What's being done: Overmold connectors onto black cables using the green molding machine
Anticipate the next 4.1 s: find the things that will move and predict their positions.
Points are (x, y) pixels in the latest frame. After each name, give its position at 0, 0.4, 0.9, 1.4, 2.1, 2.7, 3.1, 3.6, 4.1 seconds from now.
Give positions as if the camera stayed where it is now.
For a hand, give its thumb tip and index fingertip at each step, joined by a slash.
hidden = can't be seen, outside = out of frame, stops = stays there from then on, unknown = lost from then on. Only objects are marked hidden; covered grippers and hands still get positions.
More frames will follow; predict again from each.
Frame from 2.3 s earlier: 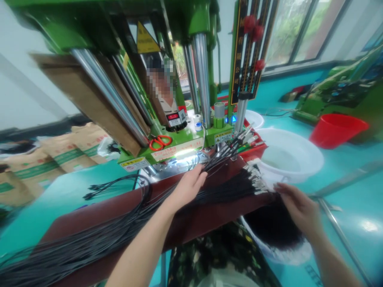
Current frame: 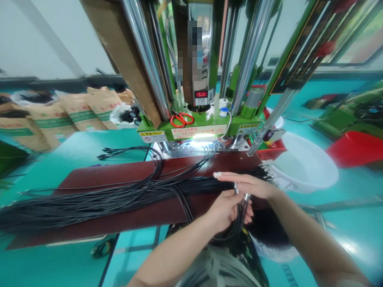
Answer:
bunch of black cables with metal connectors: (239, 215) (220, 192) (212, 198) (231, 192) (225, 190) (229, 189) stops
long metal connector holder bar: hidden (225, 150) (225, 163) (235, 174) (236, 173) (235, 171) (232, 171) (232, 172) (230, 174)
left hand: (245, 190)/(250, 202) (227, 181)/(226, 187) (221, 187)/(216, 189) (245, 195)/(236, 197) (235, 189)/(234, 192) (240, 188)/(236, 194) (240, 188)/(235, 194) stops
right hand: (236, 187)/(219, 179) (228, 155)/(224, 149) (236, 172)/(235, 172) (245, 183)/(238, 184) (245, 186)/(239, 181) (247, 189)/(239, 181) (246, 190)/(238, 182) (245, 189)/(238, 182) (241, 191)/(236, 182)

